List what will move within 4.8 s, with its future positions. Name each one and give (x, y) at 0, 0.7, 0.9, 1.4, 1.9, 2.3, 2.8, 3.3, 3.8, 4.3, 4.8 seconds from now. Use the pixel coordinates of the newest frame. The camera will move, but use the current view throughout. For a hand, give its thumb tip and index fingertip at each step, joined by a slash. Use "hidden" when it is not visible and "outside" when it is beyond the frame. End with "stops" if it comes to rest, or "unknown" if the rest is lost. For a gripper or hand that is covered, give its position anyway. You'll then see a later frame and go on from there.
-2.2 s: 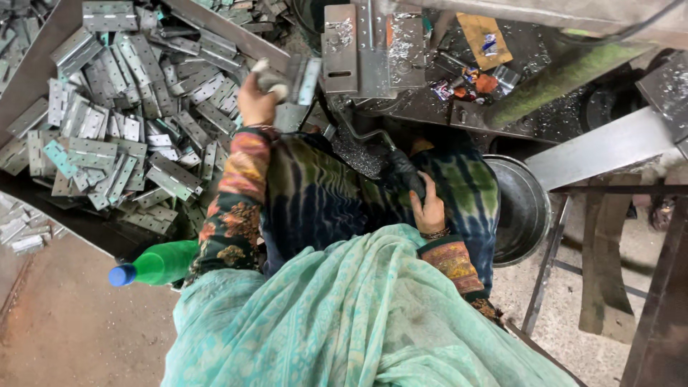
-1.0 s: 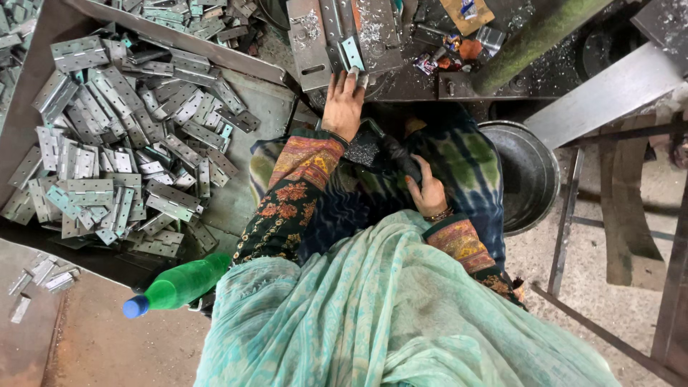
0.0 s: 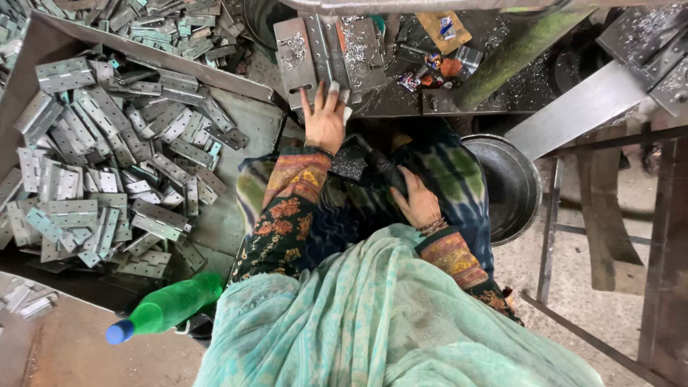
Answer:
steel butt hinge: (331, 71) (335, 65) (334, 62) (336, 56) (339, 52) (332, 47) (335, 53) (337, 45) (331, 76) (335, 88) (369, 72)
bent metal lever with black grip: (388, 172) (381, 169) (384, 166) (382, 162) (385, 169) (384, 159) (385, 164) (383, 171) (377, 157) (379, 155) (382, 160)
left hand: (342, 109)/(341, 90) (335, 96)/(331, 96) (332, 93)/(331, 84) (335, 84)/(331, 74) (336, 83)/(334, 75) (328, 75)/(326, 68) (337, 82)/(331, 77) (332, 80)/(330, 67) (333, 106)/(327, 101) (327, 98)/(325, 85) (338, 77)/(338, 68)
right hand: (392, 189)/(402, 164) (375, 180)/(392, 164) (379, 178)/(396, 162) (377, 173)/(395, 161) (379, 179)/(396, 165) (380, 175)/(397, 161) (380, 175)/(397, 161) (378, 182)/(393, 167) (371, 169)/(389, 154) (373, 162)/(388, 147) (384, 88)/(394, 78)

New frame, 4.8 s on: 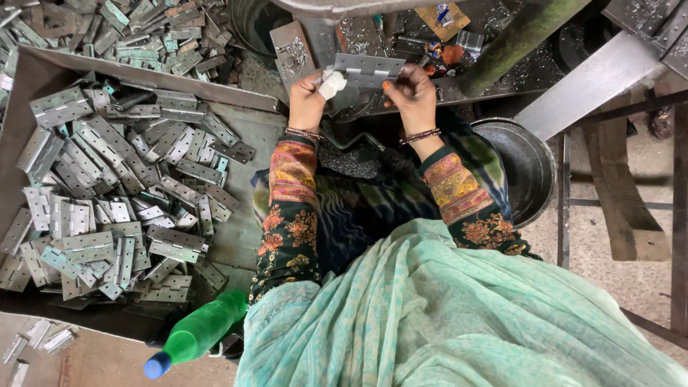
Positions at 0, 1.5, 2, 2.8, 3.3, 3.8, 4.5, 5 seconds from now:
steel butt hinge: (369, 71) (330, 68) (335, 69) (330, 48) (328, 41) (325, 31) (313, 32) (313, 32)
steel butt hinge: (237, 149) (237, 149) (237, 149) (237, 149) (237, 149) (237, 149) (203, 159) (202, 160)
bent metal lever with black grip: (391, 158) (386, 155) (392, 164) (393, 162) (391, 157) (396, 163) (374, 154) (375, 153)
left hand: (338, 80)/(337, 71) (339, 94)/(333, 95) (338, 95)/(333, 90) (332, 79)/(327, 71) (337, 86)/(332, 80) (339, 80)/(335, 69) (225, 142)/(195, 141) (208, 158)/(180, 160)
right hand: (386, 86)/(395, 74) (387, 176)/(397, 145) (390, 177)/(402, 156) (393, 178)/(404, 157) (393, 175)/(403, 153) (395, 176)/(407, 153) (378, 171)/(386, 139) (378, 170)/(387, 139)

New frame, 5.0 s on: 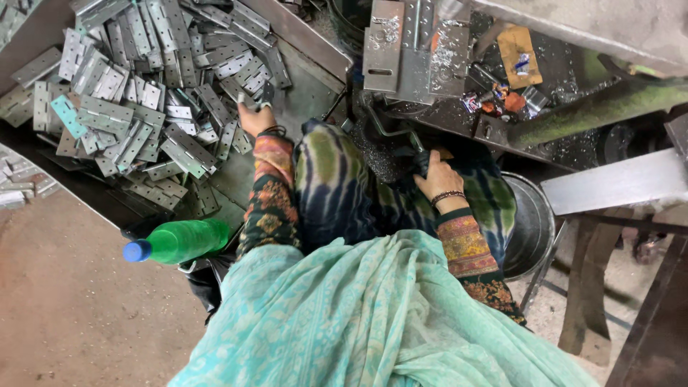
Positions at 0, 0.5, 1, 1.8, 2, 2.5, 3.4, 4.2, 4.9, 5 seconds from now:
steel butt hinge: (261, 95) (422, 64) (421, 74) (415, 66) (413, 63) (422, 42) (419, 40) (421, 34) (416, 56) (418, 69)
bent metal lever with black grip: (423, 161) (425, 164) (425, 164) (420, 177) (421, 177) (426, 167) (425, 166) (425, 172) (428, 161) (430, 159)
left hand: (264, 95)/(238, 85) (395, 89)/(408, 75) (413, 112)/(416, 92) (414, 90)/(412, 84) (404, 93)/(404, 80) (406, 82)/(406, 67) (404, 76)/(403, 66) (404, 73)/(405, 58) (406, 92)/(398, 83) (401, 104)/(398, 98)
right hand: (415, 178)/(435, 155) (417, 179)/(436, 155) (418, 181)/(436, 156) (412, 186)/(431, 166) (413, 186)/(432, 164) (417, 179)/(436, 159) (419, 182)/(437, 168) (417, 183)/(435, 170) (419, 175)/(438, 160) (419, 173)/(438, 159)

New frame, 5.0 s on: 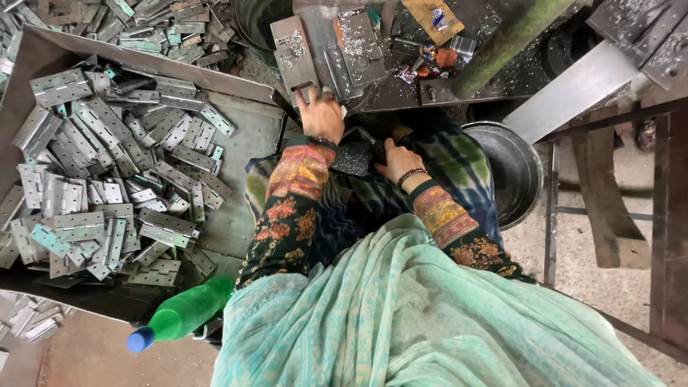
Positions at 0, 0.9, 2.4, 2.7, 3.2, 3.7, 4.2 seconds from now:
steel butt hinge: (334, 74) (360, 77) (337, 65) (331, 51) (326, 44) (330, 38) (324, 32)
left hand: (334, 110)/(330, 106) (333, 87)/(335, 75) (337, 91)/(333, 83) (334, 85)/(330, 78) (329, 75)/(325, 68) (333, 81)/(329, 74) (329, 84)/(327, 61)
right hand: (377, 167)/(390, 147) (377, 92)/(384, 83) (386, 175)/(394, 145) stops

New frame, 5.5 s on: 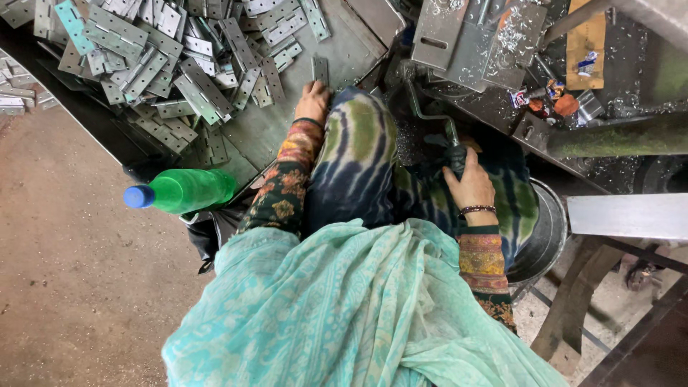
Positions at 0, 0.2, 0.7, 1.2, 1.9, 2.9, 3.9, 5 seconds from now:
steel butt hinge: (320, 73) (313, 89) (307, 86) (306, 71) (465, 58) (465, 49) (478, 16) (485, 8)
bent metal lever with black grip: (457, 160) (456, 161) (453, 159) (455, 161) (453, 158) (444, 160) (447, 160) (442, 165)
left hand: (326, 98)/(330, 90) (318, 103)/(313, 92) (315, 96)/(303, 74) (297, 75)/(288, 50) (442, 55)/(452, 31) (449, 60)/(453, 49) (447, 56)/(448, 48) (457, 49)/(462, 30)
right hand: (445, 170)/(468, 148) (445, 171)/(467, 148) (442, 172)/(467, 147) (443, 174)/(470, 151) (444, 173)/(471, 150) (435, 173)/(459, 157) stops

